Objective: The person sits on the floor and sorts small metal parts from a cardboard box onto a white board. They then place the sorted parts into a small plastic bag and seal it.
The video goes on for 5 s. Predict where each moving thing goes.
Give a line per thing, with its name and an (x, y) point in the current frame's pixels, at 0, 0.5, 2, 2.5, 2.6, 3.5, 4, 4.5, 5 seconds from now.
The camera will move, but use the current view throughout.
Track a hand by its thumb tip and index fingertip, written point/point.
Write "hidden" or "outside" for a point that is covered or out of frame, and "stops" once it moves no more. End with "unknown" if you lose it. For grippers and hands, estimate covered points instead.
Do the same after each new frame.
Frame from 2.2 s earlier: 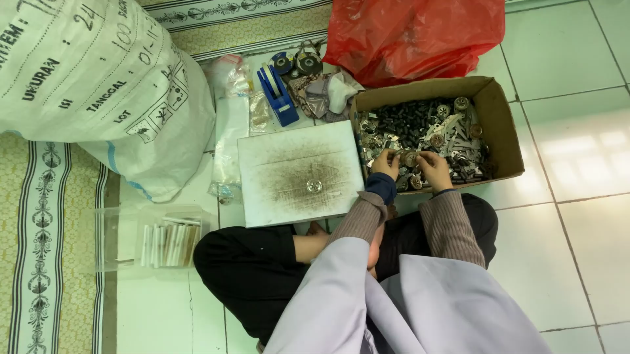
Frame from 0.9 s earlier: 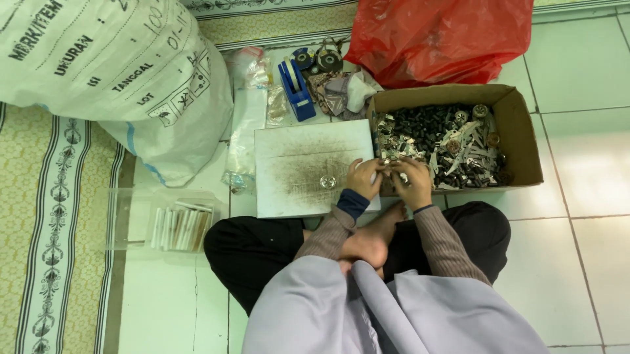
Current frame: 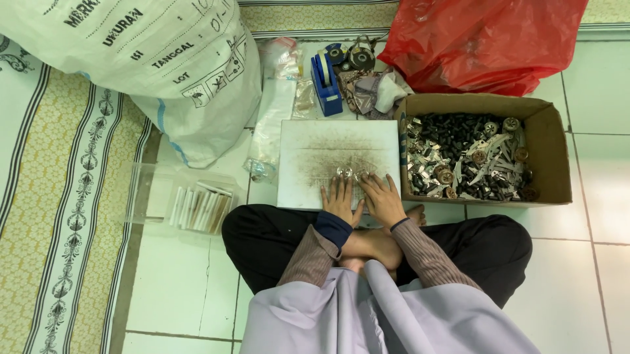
round metal ring: hidden hidden (450, 164) (444, 164) (446, 164) (439, 160) (426, 171) (356, 180) (353, 175)
left hand: (364, 199)/(350, 177) (386, 193)/(389, 184) (446, 162)/(440, 160) (447, 163)/(441, 164) (449, 163)/(443, 164) (431, 154)/(435, 152) (421, 168)/(425, 157) (350, 188)/(349, 176) (350, 183)/(347, 172)
right hand: (364, 191)/(358, 182) (432, 168)/(438, 160) (456, 166)/(457, 159) (445, 170)/(453, 157) (445, 170)/(455, 155) (457, 159)/(457, 153) (433, 169)/(429, 171) (357, 188)/(362, 173) (358, 185)/(364, 169)

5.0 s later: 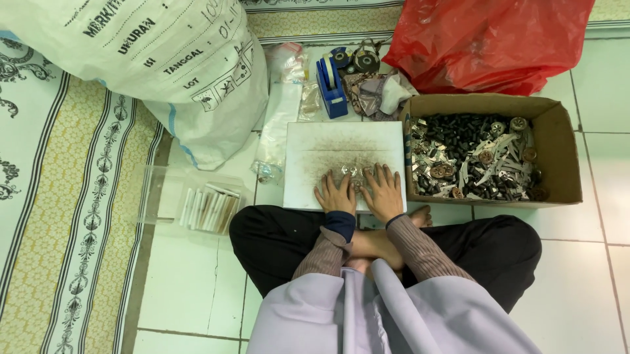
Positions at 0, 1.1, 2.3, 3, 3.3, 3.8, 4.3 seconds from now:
round metal ring: hidden hidden (411, 164) (362, 153) stops
left hand: (352, 184)/(348, 174) (433, 172)/(435, 162) (384, 157)/(386, 142) (354, 169)/(342, 154) (355, 170)/(345, 157) (419, 161)/(413, 146) (432, 173)/(436, 158)
right hand: (359, 186)/(365, 171) (443, 172)/(439, 167) (411, 163)/(410, 157) (361, 167)/(358, 149) (365, 171)/(362, 157) (434, 149)/(442, 131) (439, 173)/(440, 162)

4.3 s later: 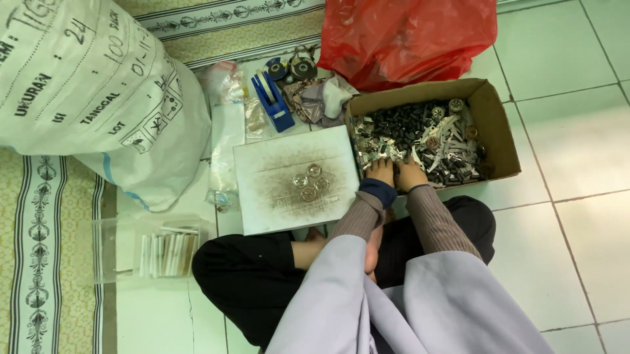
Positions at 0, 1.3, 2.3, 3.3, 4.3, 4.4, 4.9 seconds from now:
bronze-toned metal ring: hidden (350, 181) (322, 200) stops
round metal ring: hidden hidden hidden (407, 169) (347, 182) (335, 186) (333, 191)
left hand: (389, 178)/(390, 161) (353, 184)/(352, 180) (311, 202)/(309, 194) (402, 169)/(398, 160) (314, 190)/(305, 177) (310, 196)/(299, 184) (314, 202)/(302, 183)
right hand: (397, 174)/(396, 162) (396, 155)/(391, 151) (334, 202)/(327, 194) (406, 171)/(407, 168) (352, 182)/(347, 180) (337, 188)/(334, 189) (336, 201)/(331, 197)

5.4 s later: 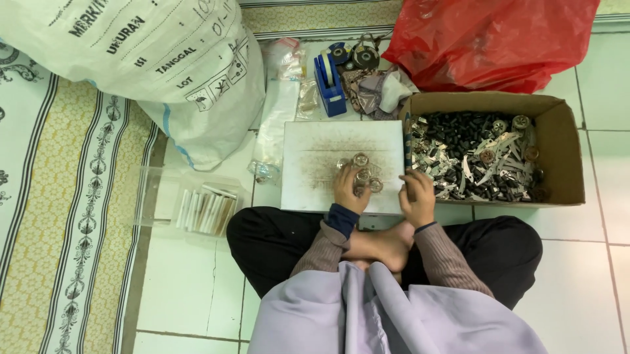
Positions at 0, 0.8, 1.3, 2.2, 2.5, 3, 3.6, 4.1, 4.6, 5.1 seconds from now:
bronze-toned metal ring: hidden hidden (474, 156) (350, 186) (335, 182) stops
left hand: (368, 184)/(362, 170) (451, 168)/(450, 161) (453, 165)/(451, 156) (335, 182)/(336, 173) (330, 184)/(329, 176) (339, 185)/(338, 174) (384, 147)/(380, 138) (471, 172)/(468, 169) (464, 192)/(461, 188) (464, 193)/(460, 191)
right hand: (405, 184)/(400, 175) (475, 153)/(481, 140) (473, 156)/(477, 152) (345, 191)/(347, 181) (337, 189)/(336, 173) (353, 183)/(352, 166) (451, 142)/(459, 130) (481, 177)/(489, 177) (467, 189)/(476, 197) (469, 189)/(475, 193)

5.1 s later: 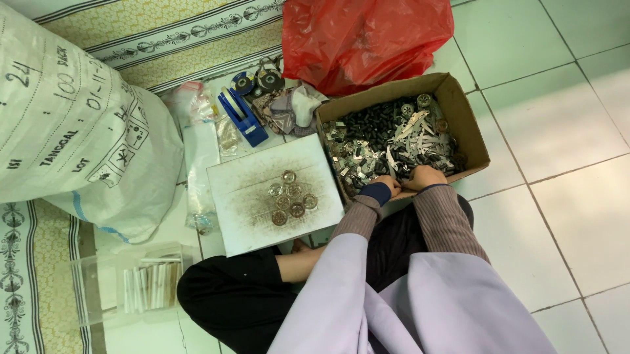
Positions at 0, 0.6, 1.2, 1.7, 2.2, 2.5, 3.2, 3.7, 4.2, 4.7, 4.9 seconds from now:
bronze-toned metal ring: (280, 217) (280, 217) (280, 217) (280, 217) (280, 217) (280, 217) (276, 223) (257, 221) stops
shiny silver metal ring: hidden hidden (418, 168) (414, 164) (344, 178) (328, 192) (309, 219) (327, 204) (309, 216) stops
left hand: (403, 188)/(400, 186) (407, 185)/(407, 183) (408, 196)/(406, 182) (378, 169)/(378, 163) (340, 179)/(337, 173) (324, 192)/(321, 187) (283, 217)/(281, 215) (332, 211)/(333, 210) (306, 214)/(300, 198) (308, 219)/(300, 201) (303, 220)/(293, 203)
right hand: (405, 185)/(412, 186) (419, 192)/(411, 187) (415, 168)/(416, 156) (412, 162)/(413, 150) (343, 186)/(345, 176) (329, 196)/(330, 190) (316, 233)/(307, 225) (332, 201)/(329, 198) (349, 192)/(342, 191) (322, 219)/(312, 207) (325, 211)/(317, 199)

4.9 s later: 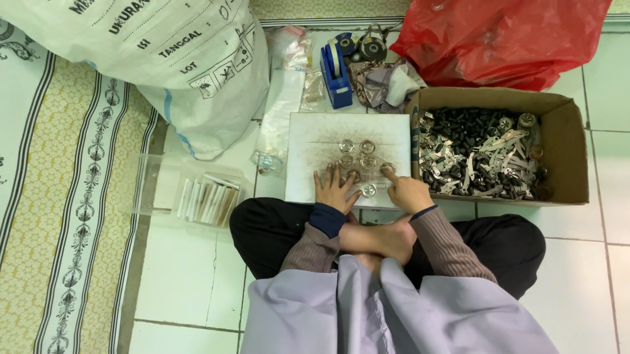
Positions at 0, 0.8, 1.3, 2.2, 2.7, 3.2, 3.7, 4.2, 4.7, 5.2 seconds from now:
shiny silver metal ring: (368, 190) (368, 190) (368, 190) (368, 190) (361, 189) (364, 189) (372, 188) (353, 193) stops
thin metal ring: hidden hidden hidden hidden hidden (354, 190) (349, 186) (327, 178) (356, 182) hidden
left hand: (362, 192)/(356, 173) (344, 171)/(345, 157) (336, 178)/(349, 163) (354, 183)/(358, 172) (359, 189)/(358, 184) (358, 195)/(351, 192) (348, 191)/(350, 179) (329, 177)/(327, 179) (356, 186)/(351, 186) (351, 174)/(346, 155)
right hand: (391, 190)/(384, 177) (380, 162)/(371, 146) (391, 171)/(380, 157) (378, 192)/(372, 181) (364, 188)/(366, 184) (356, 200)/(359, 181) (360, 197)/(363, 177) (356, 204)/(354, 181) (356, 182)/(357, 177) (364, 162)/(367, 153)

